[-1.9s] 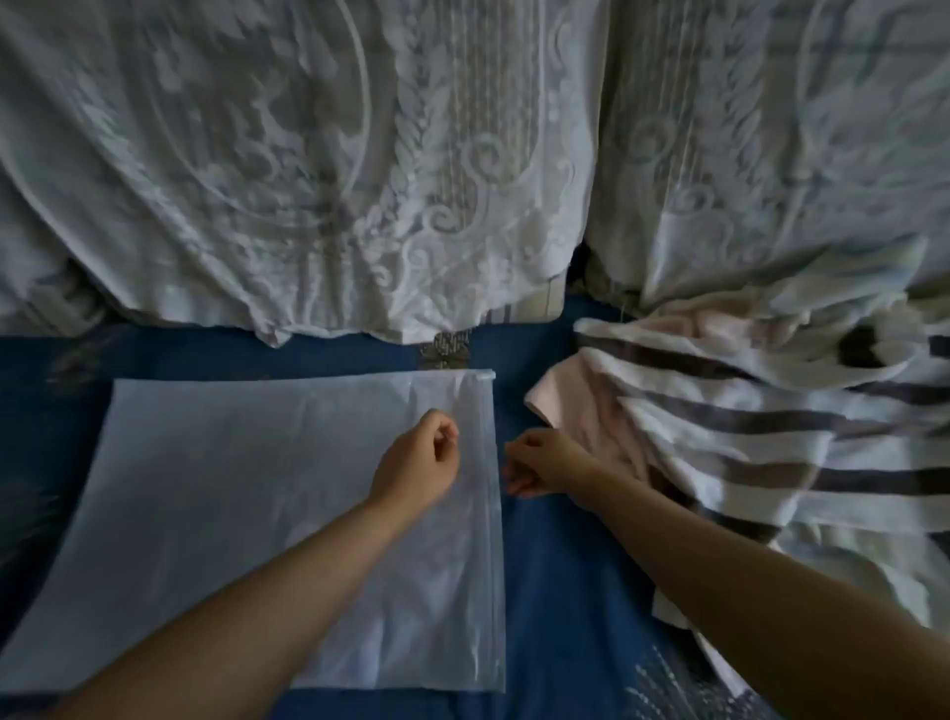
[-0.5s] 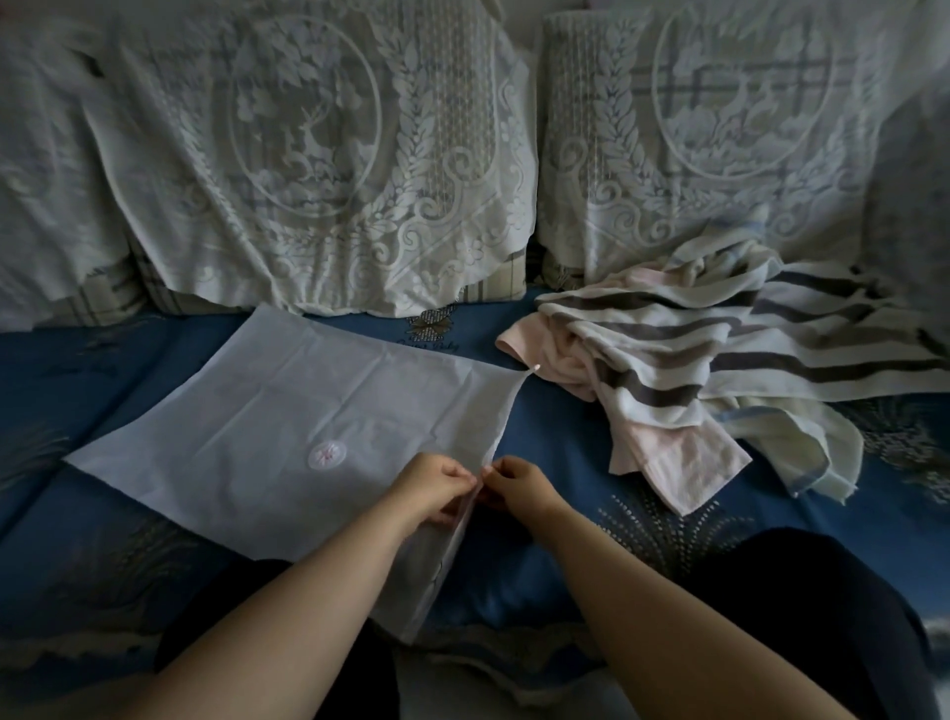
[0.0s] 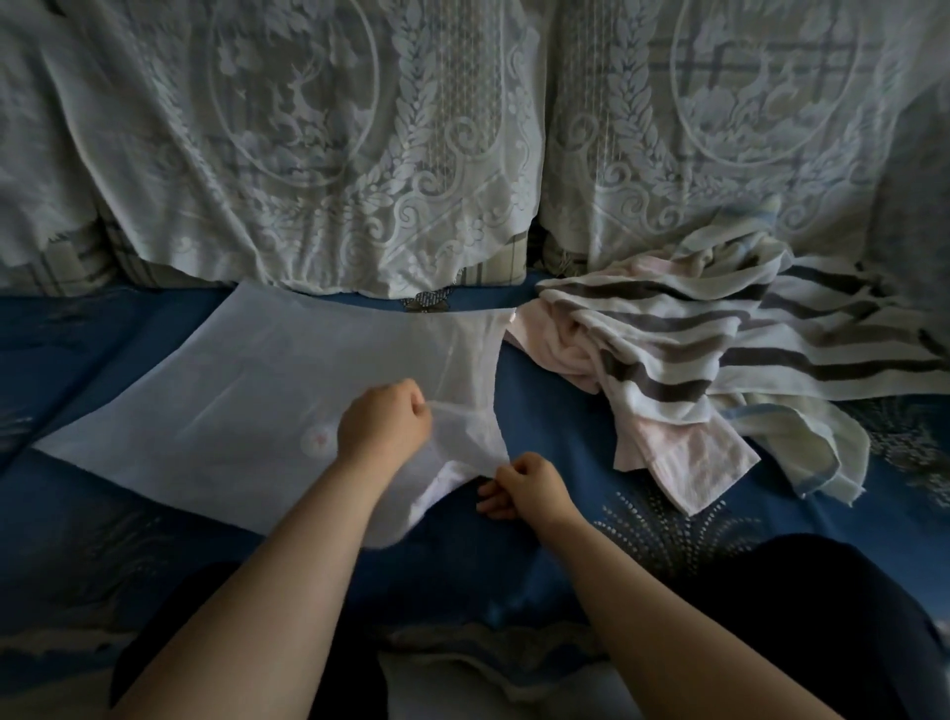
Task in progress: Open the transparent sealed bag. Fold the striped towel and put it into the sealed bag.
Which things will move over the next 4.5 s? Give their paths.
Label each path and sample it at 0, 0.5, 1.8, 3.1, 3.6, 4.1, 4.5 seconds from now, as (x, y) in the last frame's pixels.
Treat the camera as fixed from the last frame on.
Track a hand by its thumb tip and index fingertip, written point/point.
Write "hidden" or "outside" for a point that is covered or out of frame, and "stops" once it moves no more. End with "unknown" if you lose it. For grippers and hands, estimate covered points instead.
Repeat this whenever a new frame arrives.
transparent zip bag: (297, 408) (250, 387) (218, 450) (254, 410) stops
striped towel: (735, 334) (735, 334) (735, 334) (733, 358) (634, 397) (627, 399) (640, 392)
left hand: (413, 403)/(418, 406) (309, 325)/(313, 301) (373, 318)/(348, 285) (589, 344)/(610, 329) (583, 411)/(564, 412) (529, 436)/(517, 432) (555, 341)/(562, 334)
right hand: (500, 474)/(498, 466) (519, 455)/(513, 458) (440, 406)/(458, 396) (676, 395)/(681, 382) (723, 371)/(718, 365) (828, 374)/(812, 374) (807, 324)/(813, 289)

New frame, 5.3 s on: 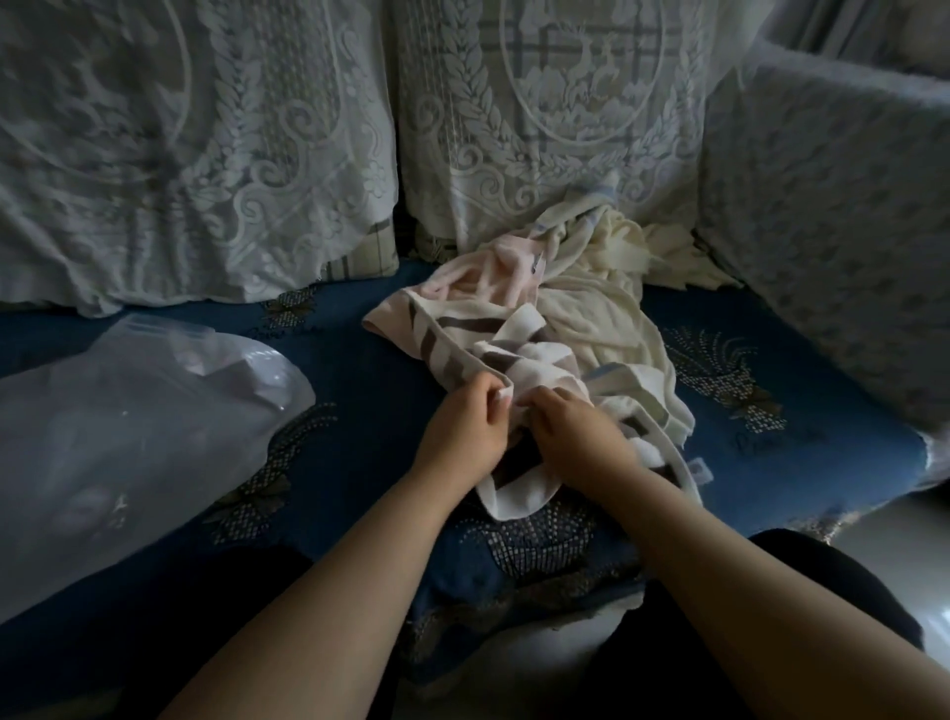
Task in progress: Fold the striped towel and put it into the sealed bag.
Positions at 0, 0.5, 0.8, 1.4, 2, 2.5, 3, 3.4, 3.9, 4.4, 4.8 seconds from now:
striped towel: (527, 386) (506, 394) (475, 365) (476, 383) (502, 453) (563, 398) (595, 465) (520, 392) (543, 162) (524, 465) (507, 412)
left hand: (513, 394)/(506, 389) (473, 355)/(470, 370) (377, 301)/(378, 308) (428, 325)/(431, 318) (494, 354)/(518, 343) (473, 394)/(478, 398) (361, 239)/(306, 303) (303, 162)/(240, 121) (308, 227)/(285, 197) (373, 435)/(340, 443) (451, 486)/(425, 402)
right hand: (531, 405)/(524, 394) (521, 403)/(532, 394) (587, 388)/(567, 393) (499, 406)/(505, 377) (486, 364)/(500, 327) (555, 129)/(584, 155) outside (845, 138)/(829, 164) (799, 140)/(792, 153) (709, 378)/(711, 390) (537, 427)/(549, 350)

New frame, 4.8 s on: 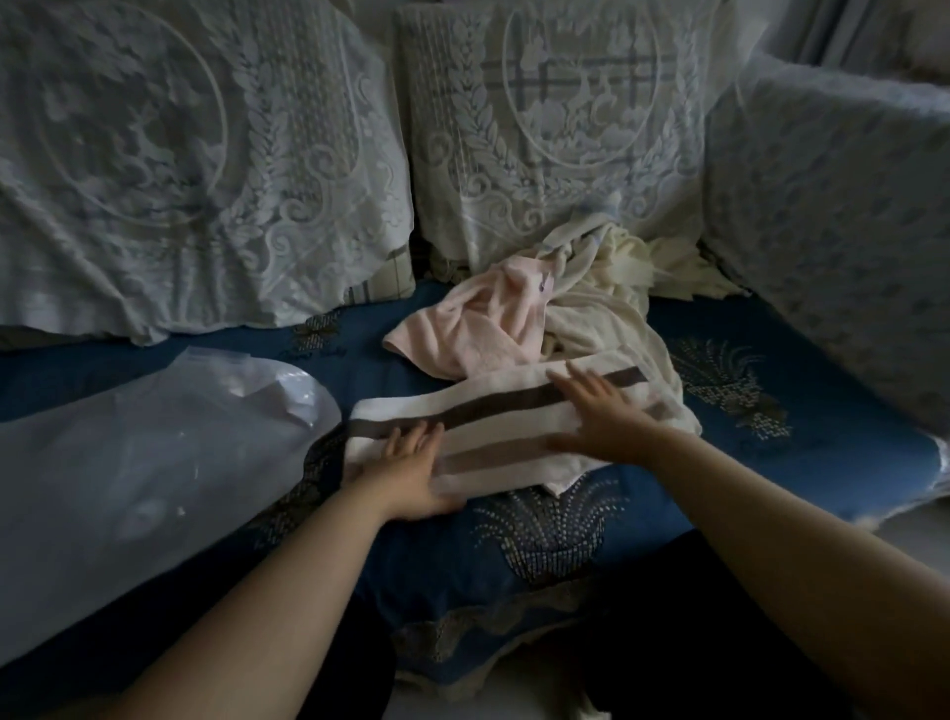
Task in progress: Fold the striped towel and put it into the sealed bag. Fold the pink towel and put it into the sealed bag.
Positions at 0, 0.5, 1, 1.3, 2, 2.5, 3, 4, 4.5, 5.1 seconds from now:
transparent zip bag: (134, 482) (134, 482) (134, 482) (134, 482) (26, 531) (10, 499) (58, 472) (120, 460) stops
striped towel: (512, 426) (512, 421) (462, 418) (441, 409) (361, 447) (343, 476) (305, 468) (185, 479) stops
pink towel: (478, 319) (478, 319) (478, 319) (478, 319) (478, 319) (478, 319) (478, 319) (467, 352) (490, 372) (514, 393)
left hand: (465, 495)/(440, 418) (448, 471)/(440, 446) (401, 385)/(444, 401) (279, 306)/(288, 314) (210, 425)/(212, 448) (218, 426)/(205, 458) (214, 411)/(242, 402) (294, 352)/(301, 332) (460, 391)/(441, 355) (468, 379)/(458, 388)
right hand: (543, 439)/(554, 366) (526, 467)/(528, 414) (392, 515)/(421, 400) (443, 405)/(454, 387) (316, 505)/(287, 471) (374, 436)/(416, 455) (299, 480)/(308, 463) (491, 433)/(504, 397) (517, 339)/(501, 354) (535, 414)/(547, 361)

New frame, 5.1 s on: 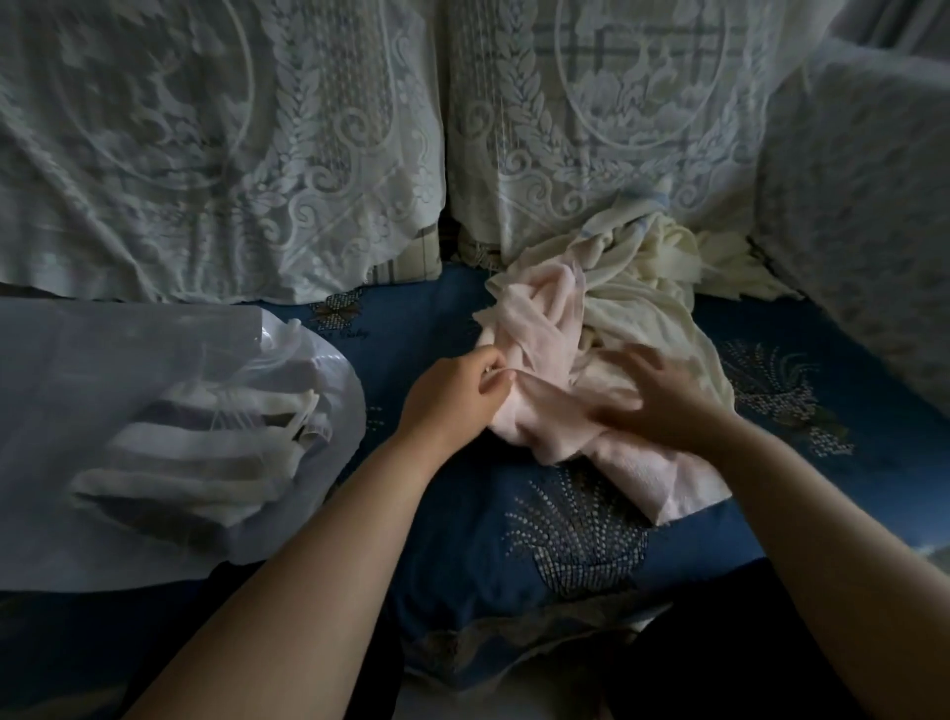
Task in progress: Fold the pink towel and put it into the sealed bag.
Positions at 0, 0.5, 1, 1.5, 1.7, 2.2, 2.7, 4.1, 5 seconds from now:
pink towel: (572, 393) (568, 359) (520, 431) (516, 428) (517, 429) (537, 468) (539, 472) (597, 390) (583, 395)
left hand: (513, 373)/(501, 382) (410, 322)/(413, 322) (461, 340)/(467, 339) (482, 452)/(468, 455) (467, 449)/(472, 459) (493, 367)/(490, 377) (509, 389)/(514, 373) (323, 79)/(341, 93) (359, 233)/(370, 249)
right hand: (583, 416)/(596, 357) (664, 307)/(652, 304) (552, 408)/(564, 401) (557, 486)/(578, 401) (569, 472)/(545, 437) (515, 435)/(522, 440) (508, 408)/(508, 419) outside (738, 293)/(807, 322)

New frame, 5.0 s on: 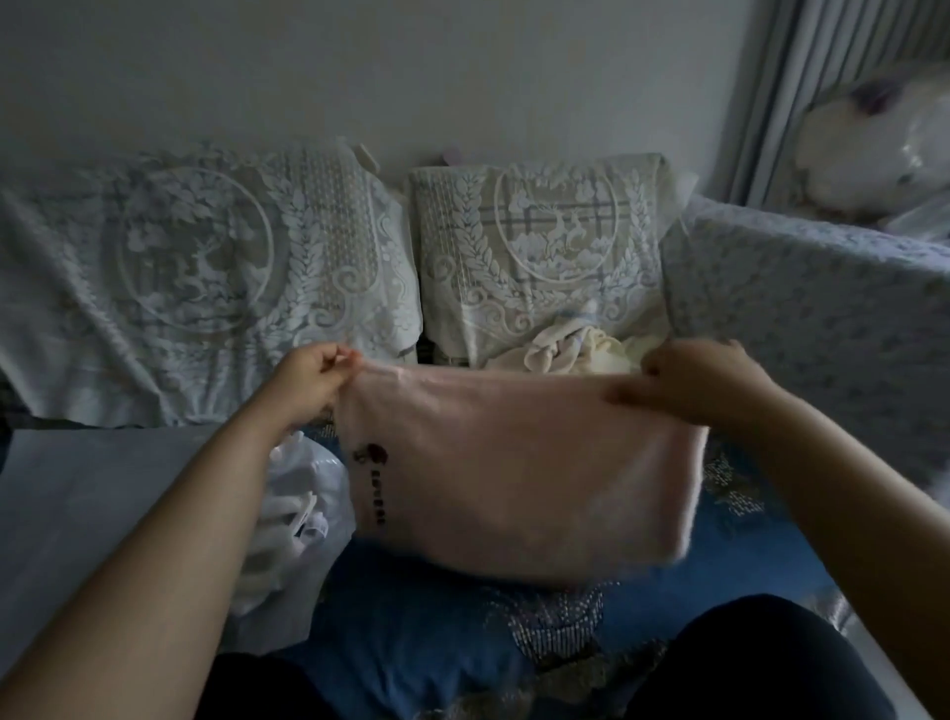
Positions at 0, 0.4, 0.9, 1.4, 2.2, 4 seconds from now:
transparent zip bag: (119, 520) (119, 520) (119, 520) (119, 520) (119, 520) (76, 540)
pink towel: (520, 468) (508, 508) (508, 542) (510, 543) (579, 545) (341, 542)
left hand: (358, 365)/(365, 376) (384, 410)/(388, 417) (386, 542)/(383, 548) (416, 548)/(380, 535) (568, 521)/(555, 504) (264, 483)/(256, 499)
right hand: (607, 390)/(654, 405) (619, 401)/(611, 405) (600, 545)/(600, 535) (575, 615)/(568, 585) (609, 530)/(619, 536) (298, 545)/(306, 516)

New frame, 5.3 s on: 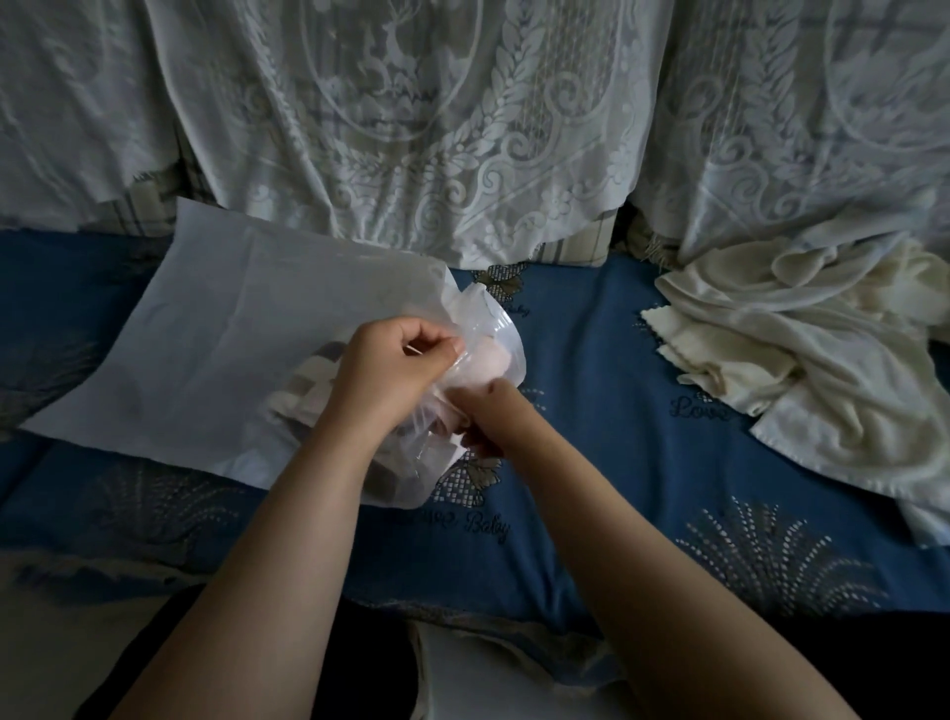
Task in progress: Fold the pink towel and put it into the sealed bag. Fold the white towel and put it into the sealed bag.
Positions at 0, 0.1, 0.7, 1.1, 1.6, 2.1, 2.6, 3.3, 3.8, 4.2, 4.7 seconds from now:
transparent zip bag: (267, 356) (269, 351) (268, 359) (266, 363) (297, 384) (316, 378) stops
pink towel: (468, 383) (464, 377) (433, 385) (375, 364) stops
white towel with blue trim: (831, 364) (831, 364) (831, 364) (831, 364) (831, 364) (831, 364) (838, 356) (837, 422) (746, 498) (728, 493) (690, 492)
left hand: (459, 339)/(458, 339) (457, 335)/(458, 336) (456, 334)/(463, 339) (461, 332)/(463, 341) (415, 356)/(402, 363) (566, 432)/(551, 351) (669, 372)/(674, 359) (753, 463)/(769, 437) (734, 493)/(694, 466) (715, 427)/(706, 416) (688, 427)/(701, 380)
right hand: (451, 391)/(458, 413) (446, 376)/(449, 376) (441, 396)/(445, 398) (500, 335)/(497, 337) (529, 294)/(529, 288) (607, 392)/(616, 370) (784, 438)/(810, 413) (925, 505)/(867, 532) (788, 529)/(809, 547) (771, 455)/(751, 462) (723, 459)/(730, 470)

